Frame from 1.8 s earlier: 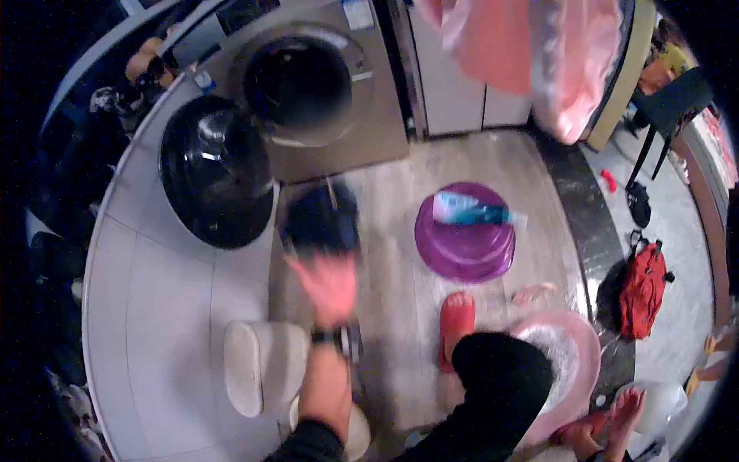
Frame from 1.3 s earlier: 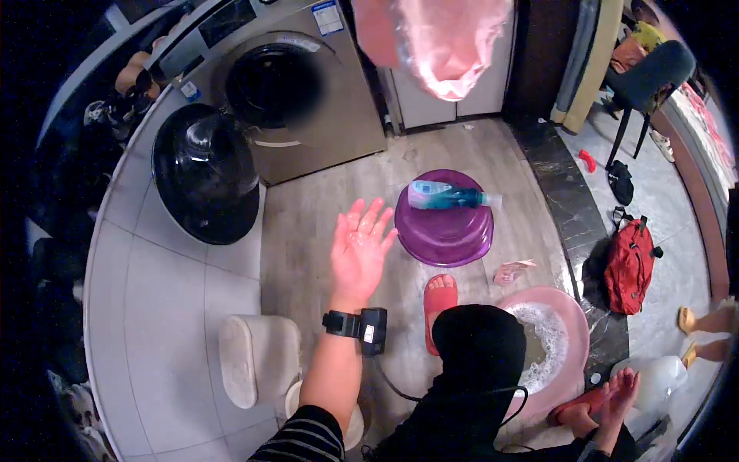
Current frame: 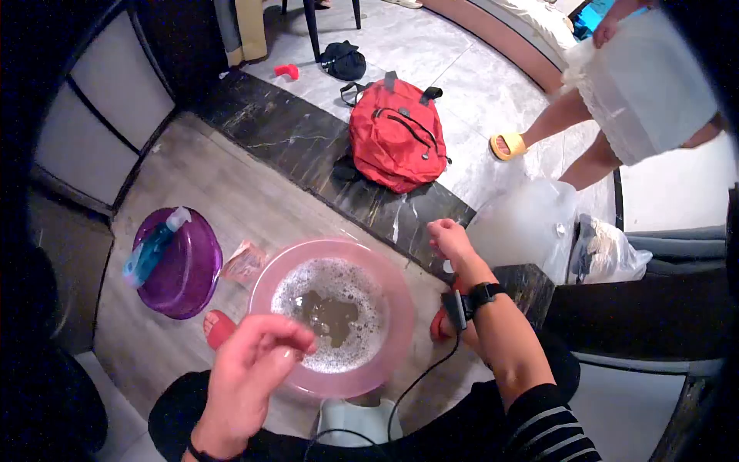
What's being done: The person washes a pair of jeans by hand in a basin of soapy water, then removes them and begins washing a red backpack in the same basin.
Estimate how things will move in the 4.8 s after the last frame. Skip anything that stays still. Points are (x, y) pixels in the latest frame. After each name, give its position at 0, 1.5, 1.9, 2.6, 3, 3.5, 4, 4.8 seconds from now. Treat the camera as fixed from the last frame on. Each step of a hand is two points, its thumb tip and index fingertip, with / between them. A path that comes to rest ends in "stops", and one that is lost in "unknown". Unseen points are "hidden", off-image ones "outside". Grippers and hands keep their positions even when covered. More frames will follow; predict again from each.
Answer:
red backpack: (397, 134) (409, 156) (383, 86) (52, 250) (78, 321) (69, 374) (94, 345) (100, 319)
small pink plastic packet: (244, 262) (244, 262) (244, 262) (244, 262) (244, 262) (244, 262) (244, 262) (234, 211)
left hand: (285, 348)/(292, 327) (190, 327)/(192, 299) (100, 308)/(106, 283) unknown
right hand: (428, 223)/(429, 228) (455, 151)/(455, 149) (410, 2)/outside unknown

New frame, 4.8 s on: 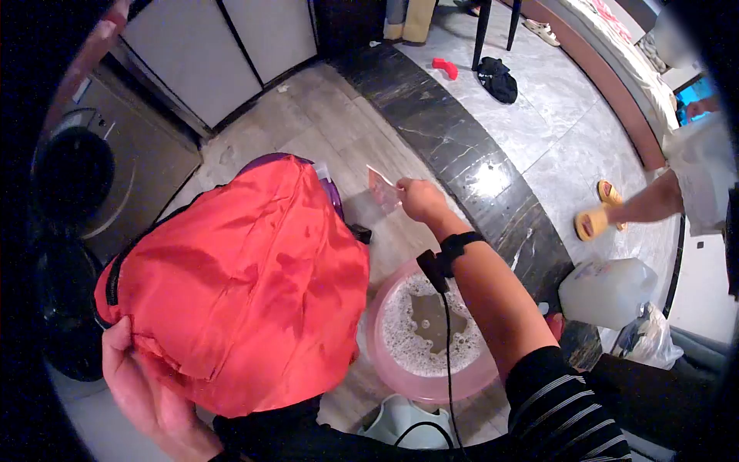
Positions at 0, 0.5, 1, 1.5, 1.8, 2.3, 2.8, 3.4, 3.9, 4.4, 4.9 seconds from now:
red backpack: (242, 289) (299, 314) (349, 327) (391, 326) (413, 337) (438, 355) (395, 339) (313, 284) (314, 284) (310, 288) (313, 291)
left hand: (125, 326)/(129, 287) (200, 325)/(191, 266) (311, 346)/(317, 306) (327, 328)/(343, 309) (359, 335)/(375, 317) (410, 365)/(412, 356) (410, 355)/(417, 340) (479, 308)/(477, 304) (492, 304)/(491, 300) (482, 309)/(481, 301) (497, 313)/(495, 302)
right hand: (401, 193)/(402, 188) (408, 247)/(409, 226) (354, 353)/(374, 308) (433, 350)/(426, 326) (516, 313)/(506, 312) (452, 334)/(457, 331) (470, 329)/(457, 319) (519, 330)/(512, 311) (497, 315)/(491, 304) (461, 285)/(458, 273) (469, 331)/(466, 320)

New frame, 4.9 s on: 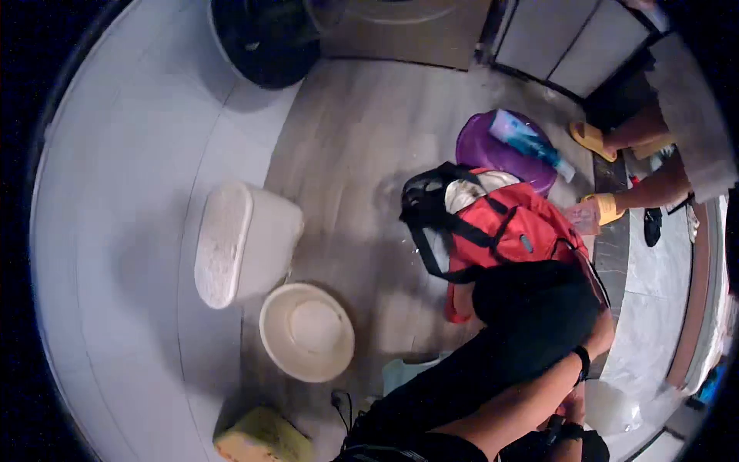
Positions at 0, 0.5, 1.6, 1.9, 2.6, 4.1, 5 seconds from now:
red backpack: (508, 229) (546, 239) (568, 300) (564, 300) hidden (563, 311) (581, 312)
left hand: (611, 334)/(612, 329) (603, 317)/(596, 310) (584, 289)/(572, 278) (594, 281)/(582, 265) (602, 433)/(590, 422) (599, 307)/(583, 302) (583, 310)/(584, 312)
right hand: (589, 335)/(585, 330) (565, 362)/(563, 356) (559, 372)/(561, 364) (562, 375)/(562, 369) (570, 377)/(572, 373) (579, 391)/(576, 384) (552, 372)/(549, 366)

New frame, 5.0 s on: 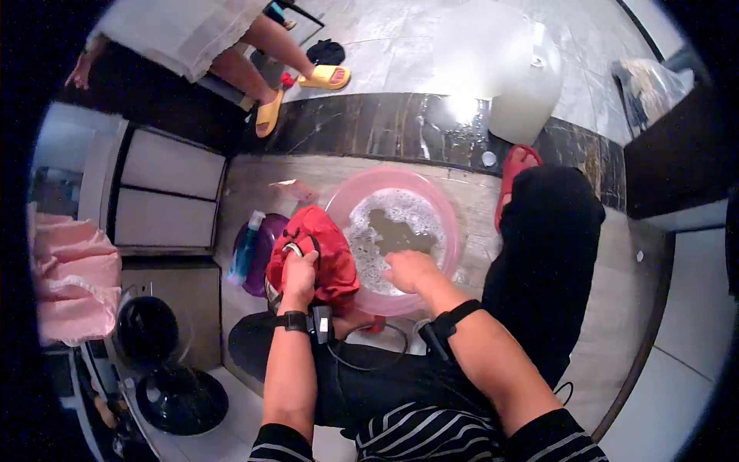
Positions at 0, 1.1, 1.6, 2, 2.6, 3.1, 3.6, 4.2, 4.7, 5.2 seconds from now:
red backpack: (318, 254) (312, 263) (309, 259) (305, 259) (297, 262) (293, 283) (304, 288) (302, 300) (302, 297) (300, 275)
left hand: (316, 252)/(315, 253) (313, 264)/(307, 252) (314, 262)/(311, 256) (308, 267)/(299, 256) (310, 260)/(286, 251) (301, 252)/(272, 252) (298, 239)/(292, 236) (274, 297)/(266, 289) (289, 288)/(277, 279) (318, 277)/(303, 266)
right hand: (385, 275)/(393, 266) (398, 270)/(405, 267) (399, 266)/(405, 269) (392, 264)/(397, 267) (406, 258)/(410, 259) (390, 255)/(394, 251) (366, 249)/(370, 247) (326, 288)/(331, 284) (330, 294)/(335, 288) (375, 284)/(379, 278)

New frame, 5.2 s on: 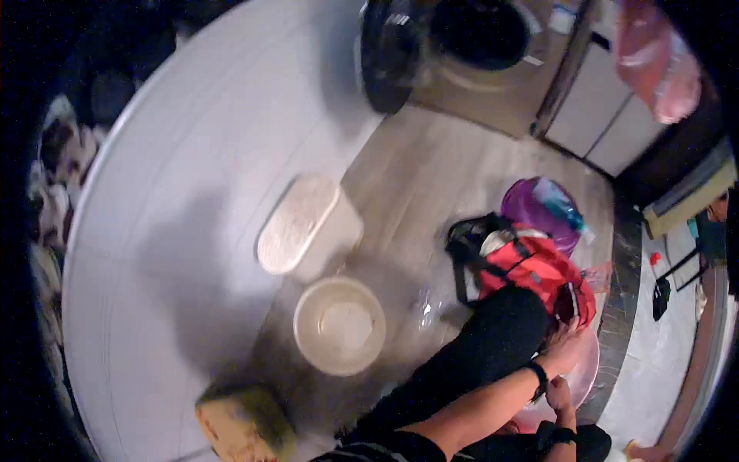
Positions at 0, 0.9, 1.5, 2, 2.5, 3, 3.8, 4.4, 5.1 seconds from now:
red backpack: (533, 268) (543, 280) (543, 286) (543, 273) (541, 292) stops
left hand: (572, 347)/(580, 328) (566, 353)/(570, 341) (568, 357)/(568, 349) (565, 354)/(562, 353) (618, 254)/(615, 259) (596, 243)/(593, 247) (604, 262)/(603, 260) (654, 314)/(650, 305) (582, 340)/(572, 338)
right hand: (543, 382)/(542, 381) (543, 376)/(543, 374) (545, 377)/(547, 375) (544, 370)/(543, 372) (540, 359)/(540, 363) (539, 358)/(540, 361) (546, 377)/(545, 374) (543, 398)/(543, 390) (552, 396)/(548, 394)

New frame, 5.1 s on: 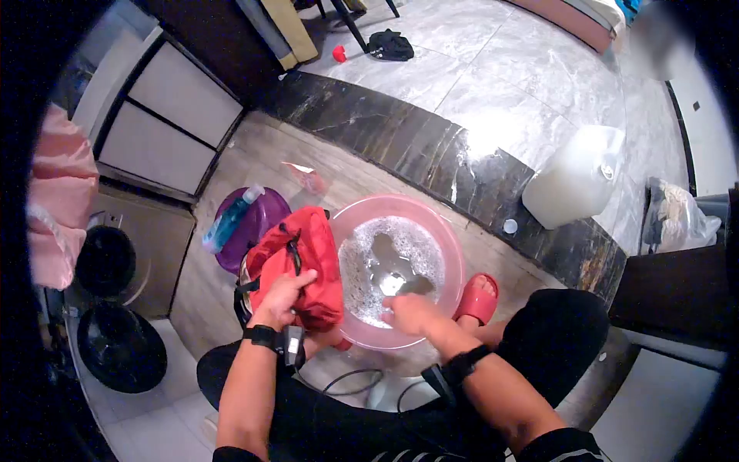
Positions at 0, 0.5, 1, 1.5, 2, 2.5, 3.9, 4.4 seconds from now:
red backpack: (296, 268) (311, 269) (314, 268) (314, 264) (317, 265) (319, 268) (315, 267) (314, 266)
left hand: (313, 273)/(319, 274) (311, 277)/(318, 271) (305, 270)/(326, 261) (309, 265)/(347, 260) (305, 266)/(339, 259) (295, 264)/(319, 250) (314, 278)/(329, 273) (312, 280)/(332, 270)
right hand: (384, 316)/(389, 309) (404, 273)/(412, 268) (379, 247)/(376, 261) (322, 305)/(335, 268) (333, 314)/(333, 284) (366, 274)/(367, 265) (337, 308)/(331, 291) (336, 309)/(332, 296)

